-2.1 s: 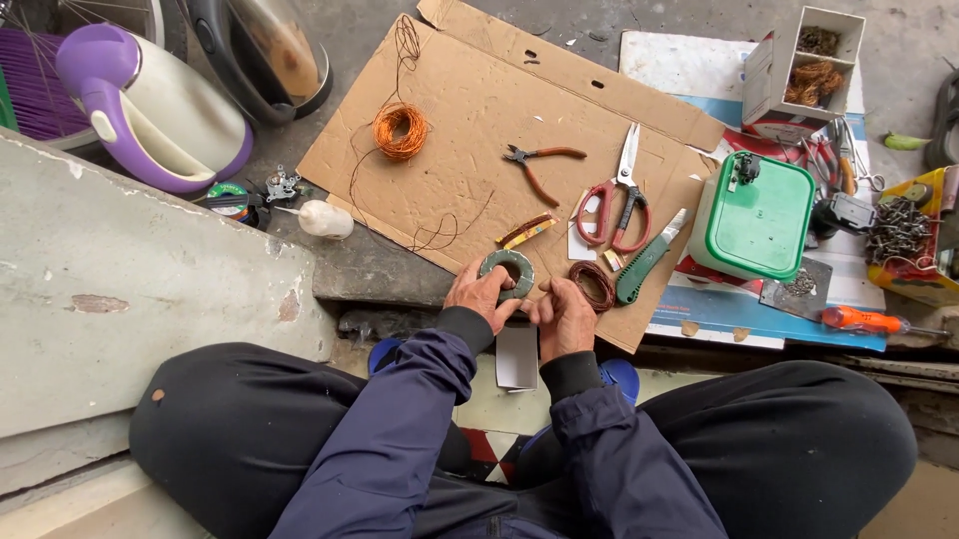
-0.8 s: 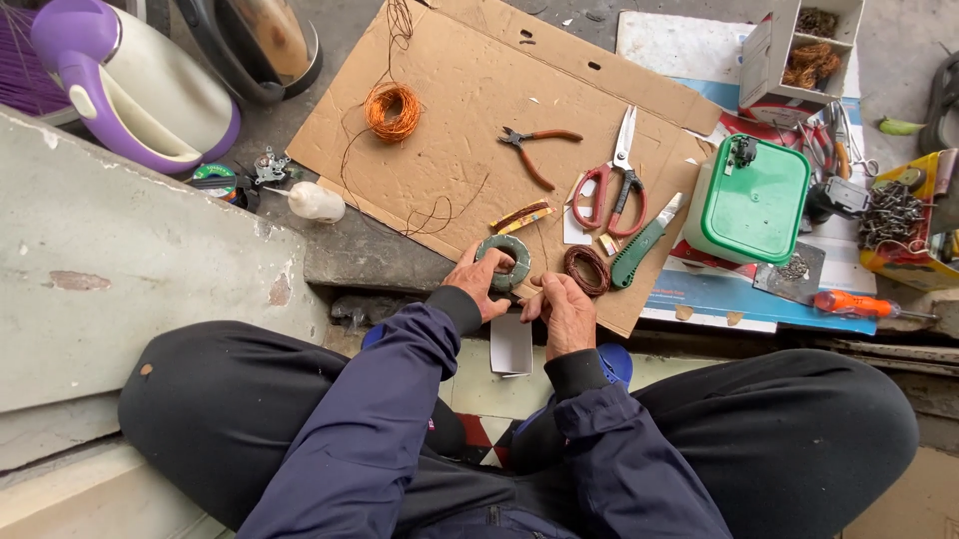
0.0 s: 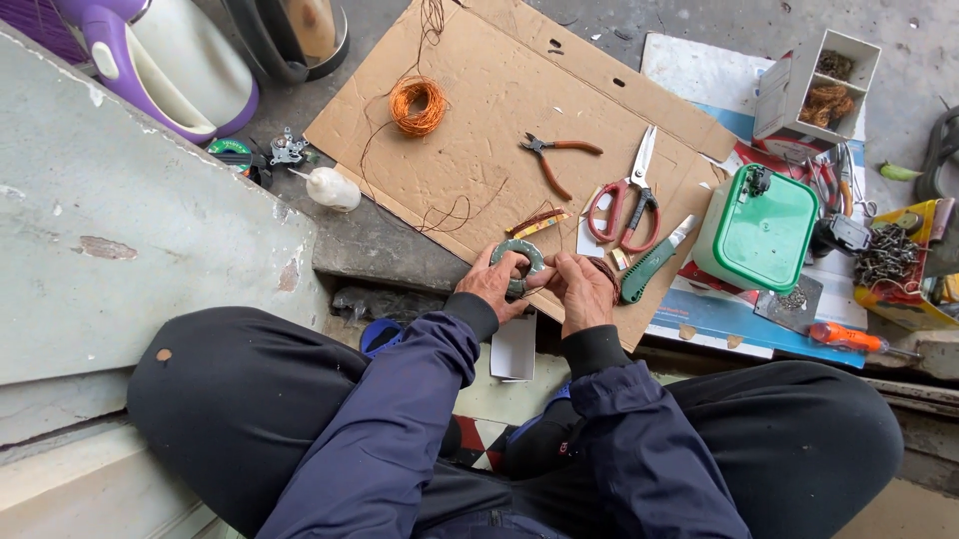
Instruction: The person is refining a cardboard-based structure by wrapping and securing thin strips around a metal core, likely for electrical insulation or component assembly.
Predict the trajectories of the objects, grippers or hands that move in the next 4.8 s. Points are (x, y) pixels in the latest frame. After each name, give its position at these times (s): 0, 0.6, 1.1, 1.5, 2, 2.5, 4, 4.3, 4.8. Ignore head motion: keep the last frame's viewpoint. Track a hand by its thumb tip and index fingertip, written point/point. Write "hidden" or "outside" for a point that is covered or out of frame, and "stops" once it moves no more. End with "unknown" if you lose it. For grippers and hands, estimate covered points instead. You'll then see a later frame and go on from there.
left hand: (522, 304)/(520, 268) (520, 298)/(516, 241) (528, 303)/(519, 237) (520, 302)/(526, 240) (519, 295)/(523, 235) (522, 303)/(495, 235) (534, 276)/(495, 232) (523, 277)/(516, 264) (536, 286)/(522, 273)
right hand: (562, 254)/(548, 258) (536, 289)/(528, 300) (520, 270)/(511, 278) (515, 276)/(511, 297) (531, 285)/(519, 300) (529, 287)/(518, 304) (531, 280)/(519, 291) (526, 269)/(515, 275) (562, 247)/(557, 255)

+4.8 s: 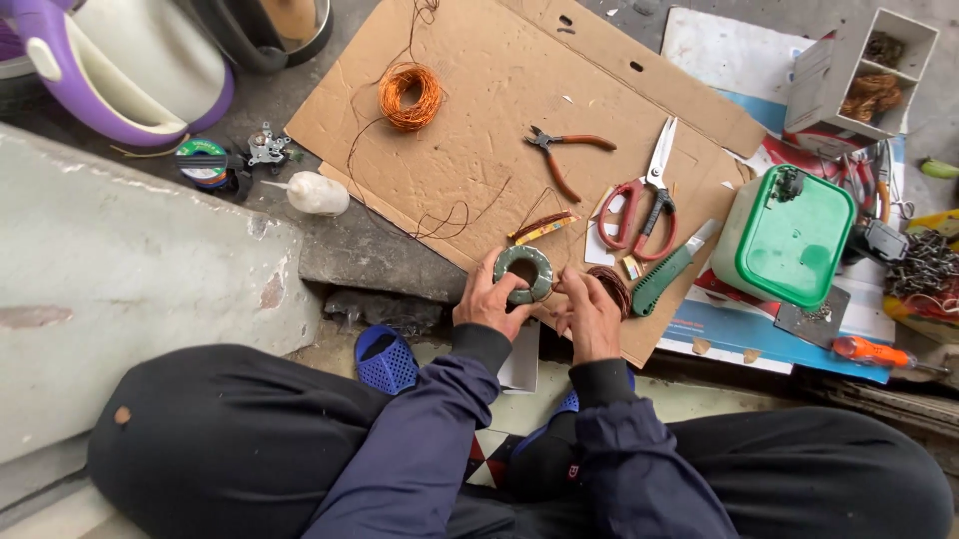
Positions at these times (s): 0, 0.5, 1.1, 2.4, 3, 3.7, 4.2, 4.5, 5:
green toroidal metal core: (521, 274) (522, 280) (524, 279) (525, 280) (525, 279) (532, 317) (524, 302) (521, 287) (520, 277)
yellow cardboard shuttle wound with copper wire: (541, 228) (541, 228) (541, 228) (541, 228) (523, 232) (532, 286) (522, 284) (540, 310) (555, 318)
left hand: (537, 307)/(522, 293) (537, 312)/(521, 293) (539, 313)/(523, 294) (534, 308)/(522, 296) (532, 313)/(524, 294) (552, 345)/(535, 326) (546, 327)/(529, 310) (541, 302)/(516, 291) (536, 288)/(512, 281)
right hand: (568, 272)/(562, 277) (556, 283)/(550, 287) (571, 278)/(563, 288) (533, 248)/(528, 257) (540, 235)/(540, 226) (528, 302)/(528, 286) (539, 287)/(534, 272) (540, 318)/(544, 286) (545, 337)/(555, 339)

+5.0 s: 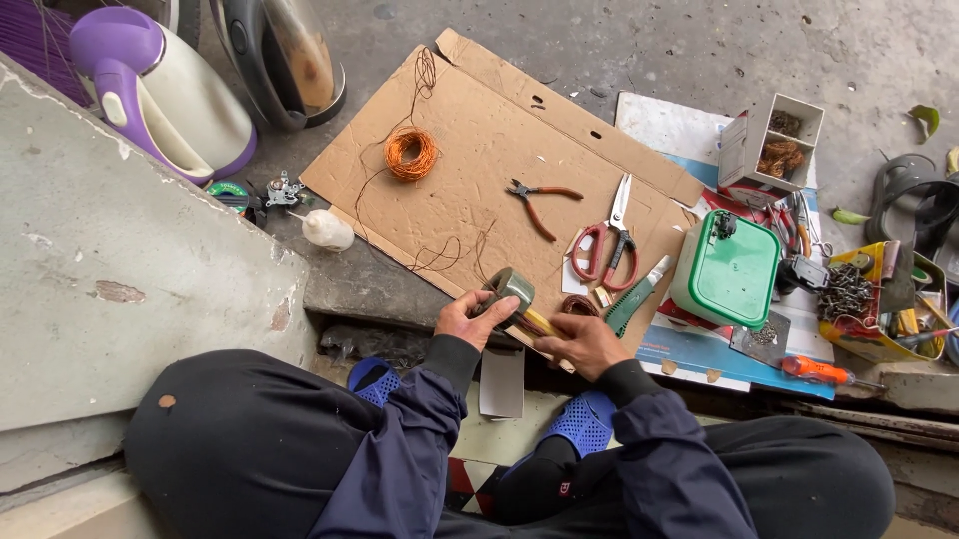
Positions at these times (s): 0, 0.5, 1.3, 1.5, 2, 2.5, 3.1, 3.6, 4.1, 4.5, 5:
green toroidal metal core: (506, 296) (502, 287) (460, 265) (472, 272) (475, 275) (472, 278) (488, 288) (501, 291) (496, 292) (491, 285) (489, 271)
yellow cardboard shuttle wound with copper wire: (539, 328) (642, 357) (672, 352) (686, 368) (695, 310) (640, 277) (629, 219) stops
left hand: (521, 304)/(499, 302) (511, 285)/(497, 290) (469, 266)/(455, 275) (470, 269)/(465, 275) (471, 274)/(465, 275) (481, 271)/(466, 280) (497, 281)/(484, 293) (508, 287)/(493, 297) (519, 299)/(495, 302) (515, 292)/(491, 294) (499, 258)/(482, 263)
right hand: (531, 348)/(540, 350) (650, 374)/(652, 371) (685, 374)/(662, 357) (704, 389)/(685, 359) (702, 324)/(703, 306) (637, 302)/(654, 277) (562, 269)/(545, 273) (540, 280)/(526, 288) (541, 279)/(538, 292) (543, 279)/(531, 289) (534, 264)/(521, 273)

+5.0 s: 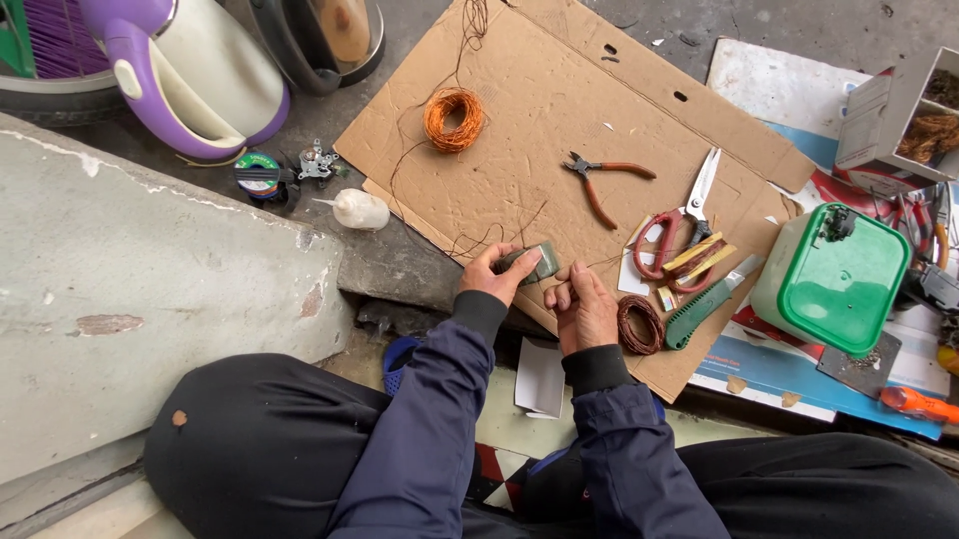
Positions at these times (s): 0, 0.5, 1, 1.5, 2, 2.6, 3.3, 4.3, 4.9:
green toroidal metal core: (529, 265) (529, 259) (529, 260) (526, 256) (524, 257) (523, 256) (532, 262) (565, 301) (569, 306)
left hand: (541, 254)/(523, 254) (535, 242)/(521, 248) (535, 244)/(521, 248) (539, 244)/(524, 246) (537, 246)/(527, 245) (536, 243)/(526, 243) (526, 248)/(529, 250) (587, 313)/(567, 288) (582, 311)/(570, 296)
right hand: (581, 264)/(564, 273) (577, 255)/(561, 267) (578, 262)/(558, 277) (548, 244)/(537, 263) (525, 216)/(528, 253) (535, 205)/(525, 234) (553, 186)/(541, 200) (606, 246)/(588, 251) (605, 232)/(591, 241)

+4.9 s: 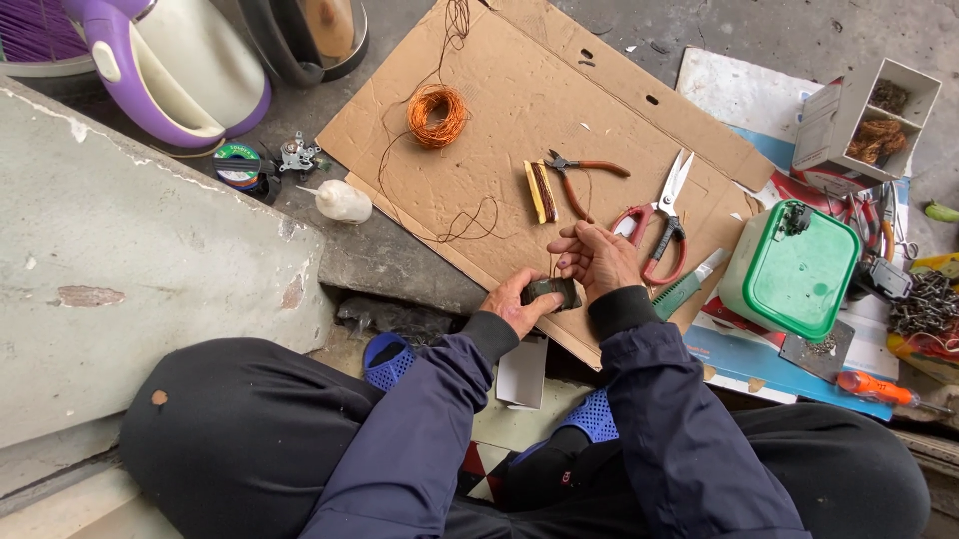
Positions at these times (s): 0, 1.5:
left hand: (562, 299)/(550, 285) (541, 324)/(536, 307)
right hand: (583, 222)/(570, 231) (559, 183)/(569, 224)

